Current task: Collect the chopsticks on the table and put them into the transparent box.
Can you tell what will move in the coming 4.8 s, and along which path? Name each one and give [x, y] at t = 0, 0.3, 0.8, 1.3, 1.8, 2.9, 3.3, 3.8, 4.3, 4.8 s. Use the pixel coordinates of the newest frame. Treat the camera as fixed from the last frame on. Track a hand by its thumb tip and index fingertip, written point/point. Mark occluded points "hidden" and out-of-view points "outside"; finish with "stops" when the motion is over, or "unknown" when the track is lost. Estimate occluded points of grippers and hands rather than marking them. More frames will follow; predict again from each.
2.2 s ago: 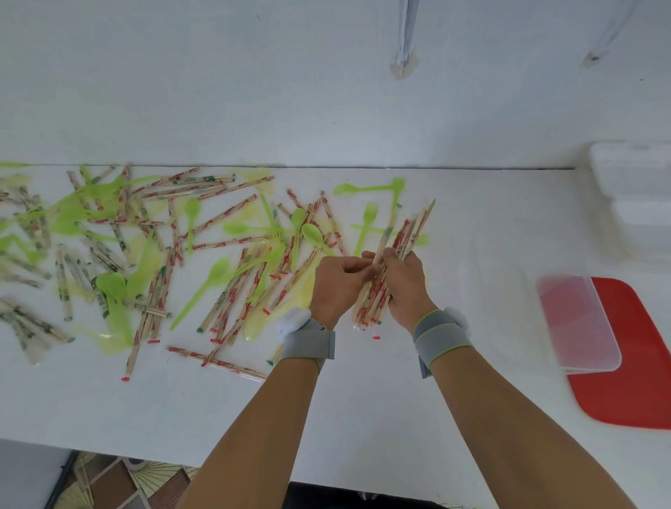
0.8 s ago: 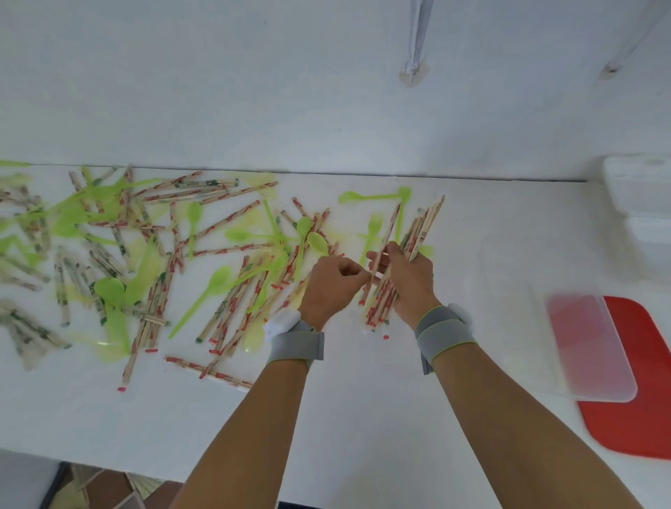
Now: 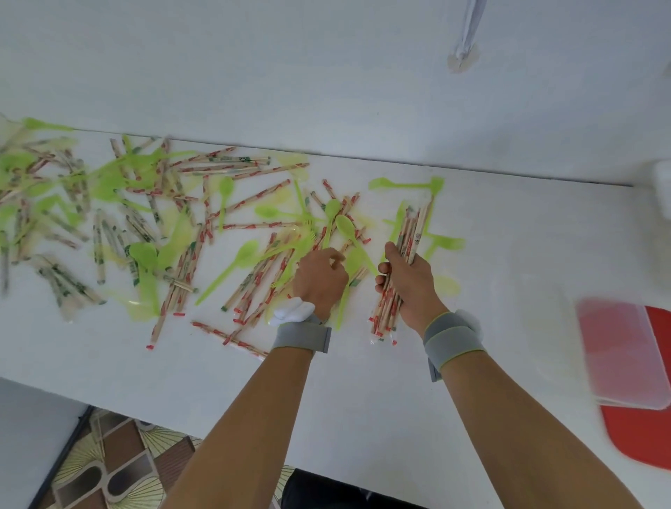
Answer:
large bundle of wrapped chopsticks: [397, 273] [403, 273] [402, 275] [401, 282] [393, 288] [397, 335] [403, 329] [410, 328] [406, 318] [418, 311]
red-printed wrapped chopsticks: hidden hidden [330, 246] [345, 255] [370, 297] hidden hidden hidden hidden hidden
pale wrapped chopsticks: hidden [335, 301] [335, 301] [335, 301] hidden [363, 294] [376, 342] hidden hidden hidden
green-printed wrapped chopsticks: hidden [326, 311] [326, 311] [326, 311] [326, 311] [326, 311] [326, 311] [322, 306] [369, 277] [396, 298]
left hand: [333, 261]/[342, 258] [329, 256]/[327, 256] [334, 247]/[332, 249] [347, 250]/[342, 262] [372, 285]/[370, 292] [350, 304]/[349, 310] [376, 328]/[377, 334] [326, 310]/[318, 305] [353, 288]/[356, 294] [386, 300]/[389, 301]
right hand: [385, 246]/[387, 255] [391, 248]/[391, 257] [390, 250]/[391, 260] [391, 256]/[388, 262] [389, 262]/[382, 266] [395, 305]/[390, 310] [404, 301]/[394, 302] [401, 294]/[400, 306] [397, 295]/[398, 293] [414, 285]/[411, 279]

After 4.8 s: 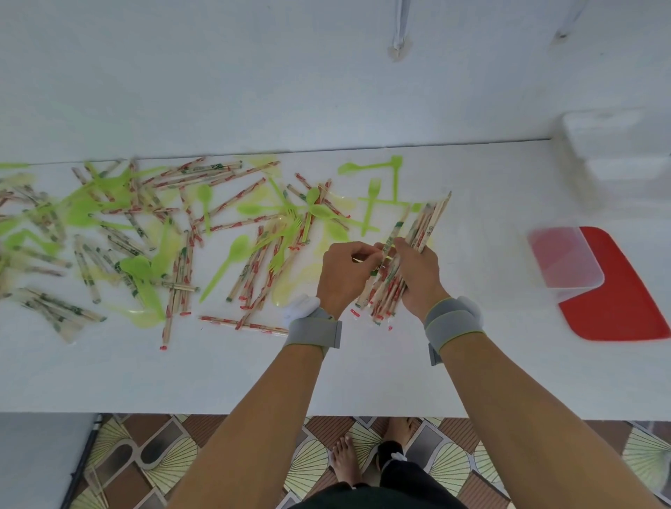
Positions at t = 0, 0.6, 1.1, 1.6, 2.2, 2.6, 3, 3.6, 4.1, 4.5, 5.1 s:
large bundle of wrapped chopsticks: [405, 262] [365, 274] [331, 296] [331, 268] [325, 271] [309, 300] [307, 284] [346, 254] [333, 251] [330, 243] [358, 237]
red-printed wrapped chopsticks: [252, 326] [252, 326] [262, 331] [295, 279] hidden hidden hidden hidden hidden hidden hidden
red-printed wrapped chopsticks: [235, 323] [235, 323] [235, 323] [235, 323] [235, 323] [252, 335] [289, 293] hidden hidden hidden hidden
red-printed wrapped chopsticks: hidden hidden hidden hidden hidden [261, 274] [261, 274] [261, 274] [241, 246] [263, 233] hidden
red-printed wrapped chopsticks: hidden hidden hidden hidden hidden hidden hidden hidden [299, 219] [302, 214] [307, 207]
left hand: [377, 255]/[380, 255] [280, 275]/[282, 285] [253, 304]/[254, 303] [293, 284]/[295, 288] [258, 303]/[255, 313] [255, 335]/[236, 331] [290, 306]/[268, 287] [261, 274]/[261, 272] [261, 264]/[258, 274] [289, 249]/[290, 256] [310, 232]/[314, 229]
right hand: [397, 240]/[393, 238] [348, 253]/[355, 259] [307, 276]/[313, 281] [314, 244]/[312, 246] [301, 259]/[305, 261] [282, 298]/[286, 298] [282, 269]/[278, 276] [329, 241]/[329, 242] [317, 240]/[318, 240] [315, 224]/[314, 226] [348, 221]/[346, 222]

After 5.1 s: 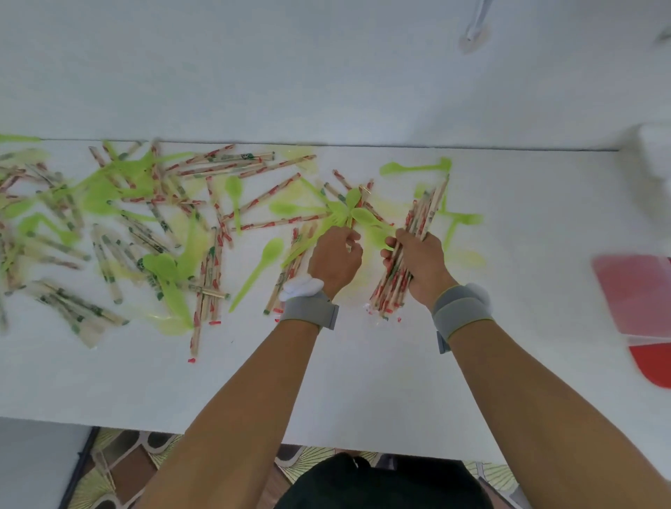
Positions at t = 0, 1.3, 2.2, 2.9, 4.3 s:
large bundle of wrapped chopsticks: [408, 252] [402, 236] [404, 240] [430, 236] [432, 228]
red-printed wrapped chopsticks: [354, 215] [392, 202] hidden hidden hidden
red-printed wrapped chopsticks: [360, 198] [360, 198] [360, 198] [360, 198] [409, 202]
left hand: [354, 242]/[357, 238] [370, 232]/[375, 246] [370, 236]/[374, 240] [380, 226]/[383, 242] [409, 212]/[403, 221]
right hand: [397, 233]/[396, 234] [391, 215]/[386, 215] [396, 220]/[393, 218] [419, 219]/[420, 221] [416, 205]/[416, 209]

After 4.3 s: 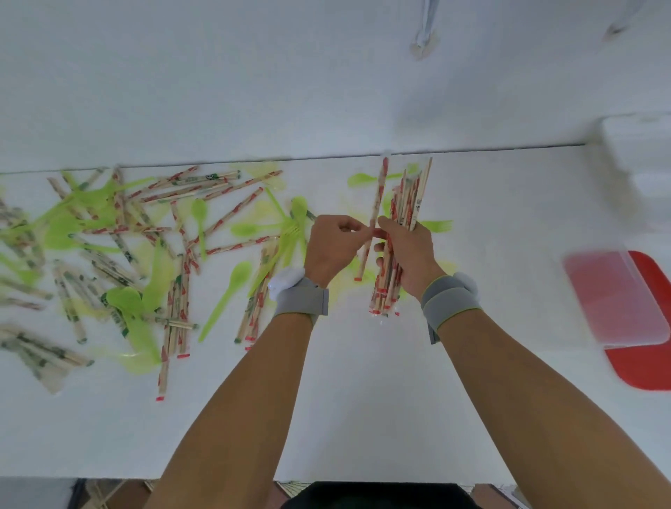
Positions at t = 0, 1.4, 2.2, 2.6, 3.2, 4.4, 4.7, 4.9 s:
large bundle of wrapped chopsticks: [398, 241] [394, 241] [401, 243] [376, 262] [374, 256] [381, 239] [379, 251] [376, 255]
green-printed wrapped chopsticks: hidden [319, 228] [331, 193] [357, 267] hidden hidden hidden hidden
green-printed wrapped chopsticks: hidden hidden hidden hidden [298, 237] [363, 231] [362, 247] hidden
left hand: [373, 228]/[368, 237] [321, 224]/[309, 234] [327, 191]/[325, 202] [355, 259]/[352, 269] [311, 252]/[301, 263] [339, 255]/[344, 262] [341, 270]/[346, 278] [342, 276]/[347, 272]
right hand: [380, 220]/[381, 223] [374, 224]/[381, 225] [380, 224]/[384, 228] [360, 236]/[359, 243] [353, 236]/[358, 239] [365, 219]/[366, 217] [361, 232]/[365, 230] [357, 236]/[363, 235]

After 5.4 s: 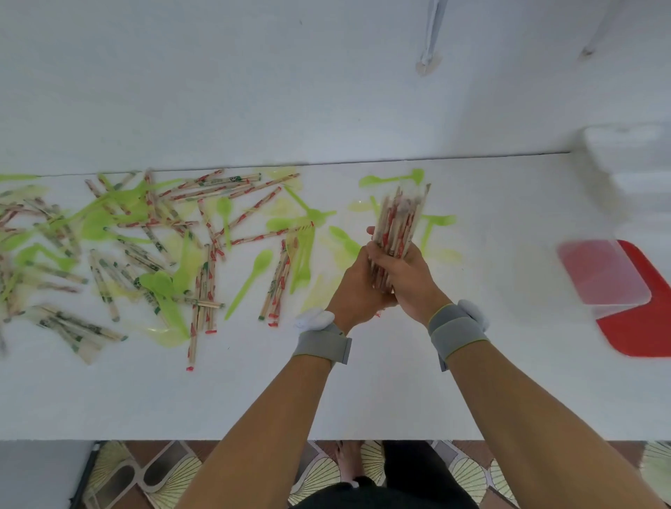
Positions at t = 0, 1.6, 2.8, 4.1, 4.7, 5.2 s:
large bundle of wrapped chopsticks: [391, 247] [395, 257] [399, 263] [402, 261] [402, 260] [410, 256]
left hand: [402, 293]/[386, 251] [395, 286]/[398, 291] [388, 266]/[405, 277] [376, 262]/[382, 270] [378, 258]/[384, 265] [373, 260]/[379, 273]
right hand: [369, 248]/[369, 233] [368, 254]/[378, 261] [413, 229]/[394, 241] [396, 231]/[393, 240] [382, 241]/[389, 235] [402, 228]/[402, 235]

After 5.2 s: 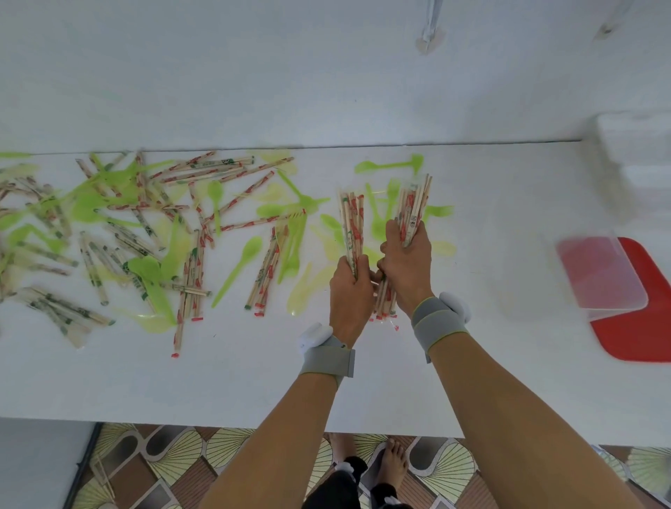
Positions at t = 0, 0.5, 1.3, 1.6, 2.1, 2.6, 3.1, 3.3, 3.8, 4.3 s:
large bundle of wrapped chopsticks: [399, 250] [443, 247] [580, 261] [561, 258] [550, 266] [558, 267] [552, 267] [544, 266] [548, 265] [555, 269]
small bundle of wrapped chopsticks: [353, 244] [387, 219] [495, 205] [479, 214] [481, 220] [484, 222] [483, 226] [481, 226] [482, 224] [493, 194]
left hand: [360, 254]/[367, 266] [393, 233]/[389, 249] [501, 217]/[498, 237] [486, 226]/[484, 244] [486, 232]/[485, 248] [493, 234]/[489, 247] [489, 239]/[486, 254] [487, 239]/[483, 255] [487, 236]/[485, 252] [497, 211]/[478, 222]
right hand: [392, 221]/[392, 228] [427, 224]/[429, 227] [541, 241]/[557, 251] [531, 241]/[531, 254] [524, 240]/[532, 252] [548, 247]/[552, 259] [533, 270]/[546, 252] [522, 275]/[543, 254] [540, 272]/[541, 278] [551, 238]/[559, 242]

